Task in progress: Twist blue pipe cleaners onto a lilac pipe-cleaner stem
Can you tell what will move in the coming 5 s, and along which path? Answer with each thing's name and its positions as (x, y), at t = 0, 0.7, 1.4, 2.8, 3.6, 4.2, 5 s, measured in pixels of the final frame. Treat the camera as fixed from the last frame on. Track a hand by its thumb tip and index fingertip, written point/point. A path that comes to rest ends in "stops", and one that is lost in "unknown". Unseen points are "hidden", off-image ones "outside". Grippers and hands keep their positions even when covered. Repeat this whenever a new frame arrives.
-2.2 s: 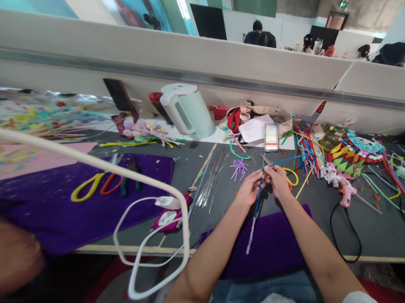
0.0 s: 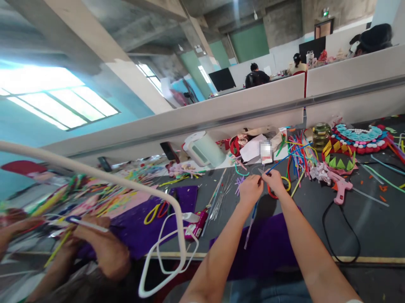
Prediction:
blue and lilac pipe-cleaner stem: (261, 182) (259, 189) (259, 192) (259, 180) (258, 179) (252, 195) (257, 180)

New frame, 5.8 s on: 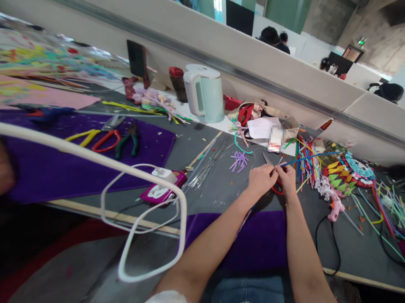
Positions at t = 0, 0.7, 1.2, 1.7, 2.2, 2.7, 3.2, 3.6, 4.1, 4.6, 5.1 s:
blue and lilac pipe-cleaner stem: (276, 170) (273, 174) (267, 182) (268, 184) (264, 184) (275, 175) (268, 186) (278, 177) (268, 185) (279, 178) (269, 190)
left hand: (275, 171)/(274, 174) (273, 171)/(272, 177) (274, 170)/(272, 174) (278, 169)/(276, 172) (275, 170)/(275, 170) (280, 174)/(277, 176) (280, 175)/(279, 177) (283, 178)/(279, 179) (280, 174)/(280, 178) unknown
right hand: (278, 171)/(278, 169) (276, 166)/(276, 169) (276, 166)/(276, 169) (279, 165)/(280, 169) (278, 165)/(277, 167) (282, 165)/(282, 167) (284, 165)/(284, 168) (284, 166)/(284, 169) (287, 166)/(287, 169) stops

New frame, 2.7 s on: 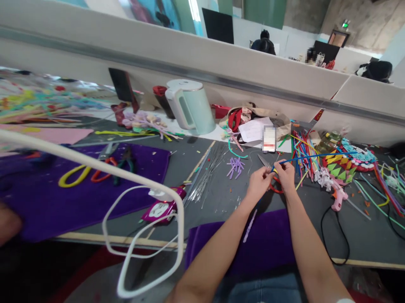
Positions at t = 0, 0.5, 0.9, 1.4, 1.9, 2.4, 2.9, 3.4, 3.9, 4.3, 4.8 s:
blue and lilac pipe-cleaner stem: (270, 174) (264, 187) (273, 176) (264, 185) (275, 176) (266, 190) (275, 176) (268, 187) (275, 176) (272, 178) (268, 187)

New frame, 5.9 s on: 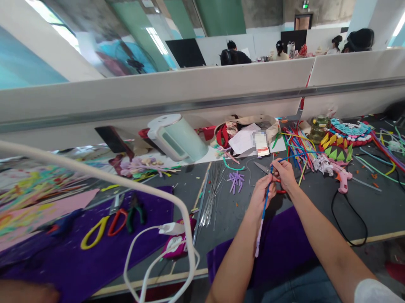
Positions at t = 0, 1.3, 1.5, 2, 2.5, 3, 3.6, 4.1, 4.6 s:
left hand: (271, 174)/(275, 180) (278, 178)/(274, 183) (278, 179)/(274, 188) (273, 179)/(275, 185) (278, 178)/(274, 185) (273, 180)/(274, 184) (278, 178)/(273, 186) (273, 179)/(273, 184) (279, 179)/(273, 186)

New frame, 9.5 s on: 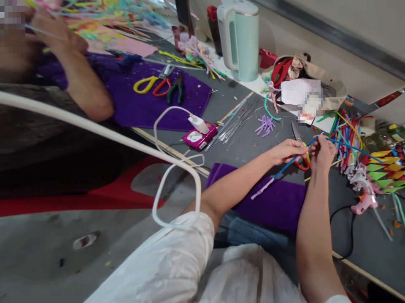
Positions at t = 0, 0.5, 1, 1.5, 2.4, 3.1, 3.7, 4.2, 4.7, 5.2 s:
blue and lilac pipe-cleaner stem: (291, 162) (285, 169) (287, 164) (303, 153) (295, 166) (293, 165) (298, 163) (295, 167) (298, 171) (303, 155)
left hand: (311, 149)/(306, 157) (311, 153)/(302, 155) (310, 149)/(304, 158) (312, 156)/(302, 160) (313, 156)/(304, 163) (311, 153)/(304, 160) (309, 160)/(299, 164) (313, 155)/(305, 163) (314, 161)/(304, 164) (306, 157)/(299, 163)
right hand: (321, 134)/(316, 139) (322, 136)/(318, 143) (322, 137)/(315, 141) (320, 138)/(316, 145) (321, 140)/(318, 145) (320, 138)/(314, 144) (318, 141)/(314, 151) (322, 140)/(317, 145) (317, 141)/(315, 150) (317, 142)/(316, 152)

